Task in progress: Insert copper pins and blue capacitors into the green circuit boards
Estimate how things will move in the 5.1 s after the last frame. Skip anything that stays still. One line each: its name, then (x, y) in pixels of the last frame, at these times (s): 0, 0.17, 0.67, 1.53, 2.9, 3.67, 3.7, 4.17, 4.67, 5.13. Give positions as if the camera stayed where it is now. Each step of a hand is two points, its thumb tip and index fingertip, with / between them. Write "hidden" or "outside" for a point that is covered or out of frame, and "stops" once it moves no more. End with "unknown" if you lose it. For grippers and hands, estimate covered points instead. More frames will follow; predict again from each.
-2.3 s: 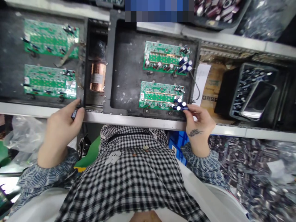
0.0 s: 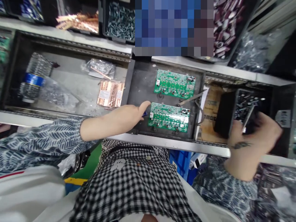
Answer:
black tray with two green circuit boards: (164, 100) (158, 99) (153, 94) stops
smartphone: (250, 118) (255, 122) stops
blue capacitor: hidden hidden (192, 84) (182, 87) stops
blue capacitor: (145, 115) (138, 112) (167, 108) (178, 101) (186, 92) (181, 94) stops
left hand: (139, 117)/(144, 104) (135, 115)/(142, 95) (165, 111)/(179, 99) (177, 101)/(176, 109) unknown
right hand: (231, 125)/(255, 112) (182, 121)/(186, 103) (187, 87)/(186, 84) (178, 99)/(173, 91) (186, 93)/(188, 93) (180, 93)/(182, 96) (179, 94)/(181, 95) (192, 79)/(189, 83) (188, 80)/(188, 85) (185, 79)/(183, 80)

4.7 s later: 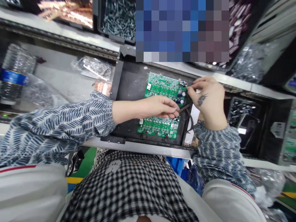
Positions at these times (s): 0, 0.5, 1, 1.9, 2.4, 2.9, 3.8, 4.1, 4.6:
left hand: (176, 111)/(178, 111) (174, 101)/(171, 100) (153, 40)/(154, 30) (129, 10)/(121, 14) (184, 111)/(177, 117) (176, 115)/(177, 118) (171, 114)/(181, 110) (172, 110)/(179, 108) (177, 106)/(178, 112)
right hand: (188, 87)/(187, 92) (186, 88)/(183, 88) (188, 123)/(187, 124) (181, 123)/(180, 124) (181, 123)/(181, 124) (181, 123)/(185, 114) (189, 88)/(186, 89) (187, 88)/(186, 88) (178, 108)/(175, 105)

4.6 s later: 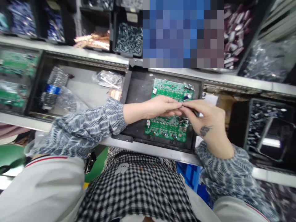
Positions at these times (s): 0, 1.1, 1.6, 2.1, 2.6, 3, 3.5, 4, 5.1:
bunch of copper pin strips: hidden hidden (177, 90) (180, 101) (183, 72) (157, 61) (158, 66) (164, 68) (155, 77)
copper pin strip: hidden hidden hidden (185, 115) (175, 89) (168, 89) (169, 90) (166, 90) (167, 93)
right hand: (184, 108)/(181, 105) (195, 126)/(192, 124) (193, 124)/(188, 123) (192, 125)/(191, 122) (169, 94)/(165, 92) (172, 91)/(170, 92) (172, 91)/(170, 93) (165, 90)/(164, 86) (165, 97)/(161, 98)

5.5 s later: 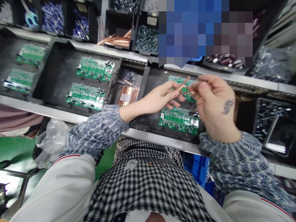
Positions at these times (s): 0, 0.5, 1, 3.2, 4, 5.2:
bunch of copper pin strips: (180, 88) (168, 96) hidden (184, 117) stops
handful of blue capacitors: hidden hidden hidden hidden (184, 94) (192, 113)
left hand: (179, 90)/(180, 91) (165, 90)/(170, 92) (158, 96)/(160, 93) unknown
right hand: (201, 83)/(201, 77) (176, 118)/(168, 115) (177, 118)/(168, 114) (190, 110)/(189, 109) (194, 76)/(192, 76) (211, 96)/(208, 97)

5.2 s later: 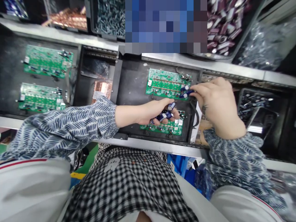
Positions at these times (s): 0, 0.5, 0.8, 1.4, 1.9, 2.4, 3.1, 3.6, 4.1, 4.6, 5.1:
handful of blue capacitors: (166, 113) (165, 115) (163, 120) (150, 141) (162, 141) (158, 150) (152, 160) (157, 152) (159, 149) (159, 154) (160, 156)
blue capacitor: hidden hidden (174, 112) (191, 94) (189, 94) (193, 95) stops
blue capacitor: hidden hidden hidden hidden hidden hidden (185, 126) (182, 120) (180, 121) (183, 124) (183, 124)
blue capacitor: hidden hidden hidden hidden hidden hidden (165, 146) (173, 141) (173, 140) (185, 131) (179, 129)
left hand: (175, 102)/(177, 117) (174, 101)/(176, 118) (178, 103)/(174, 119) (173, 132)/(162, 138) (171, 124)/(169, 138) (174, 135)/(170, 147) (165, 152)/(170, 154) (171, 144)/(170, 147) (171, 145)/(169, 145) (167, 149)/(168, 151) (170, 147)/(170, 154)
right hand: (189, 91)/(187, 91) (188, 100)/(185, 88) (173, 115)/(168, 108) (190, 96)/(194, 95) (183, 102)/(186, 99) (164, 153)/(159, 149) (183, 133)/(181, 128) (178, 125)/(180, 125) (175, 126)/(179, 126) (180, 137)/(181, 134) (179, 137)/(175, 136)

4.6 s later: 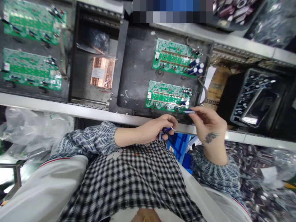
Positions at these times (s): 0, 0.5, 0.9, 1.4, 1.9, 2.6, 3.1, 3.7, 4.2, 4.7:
blue capacitor: (189, 112) (183, 110) (186, 112) (186, 112) (186, 112) (186, 112) (186, 112) (186, 112) hidden hidden
blue capacitor: hidden (177, 128) (183, 123) (191, 107) (198, 107) (202, 107) (202, 107) (202, 107) hidden hidden
blue capacitor: hidden hidden hidden (195, 79) (210, 89) (207, 116) (201, 113) (202, 112) hidden hidden
handful of maroon capacitors: hidden hidden hidden hidden hidden hidden hidden outside (160, 103) (144, 96)
maroon capacitor: hidden hidden hidden hidden hidden hidden hidden hidden (173, 94) (171, 66)
left hand: (175, 124)/(176, 126) (178, 122)/(178, 129) (177, 127)/(180, 125) (194, 80)/(192, 83) (208, 89)/(204, 92) (232, 8)/outside unknown
right hand: (187, 114)/(188, 111) (187, 114)/(182, 114) (185, 124)/(183, 120) (191, 108)/(190, 104) (201, 111)/(200, 103) (208, 118)/(206, 116) (201, 115)/(202, 113) (202, 116)/(203, 107) (174, 105)/(163, 102) (169, 64)/(168, 64)

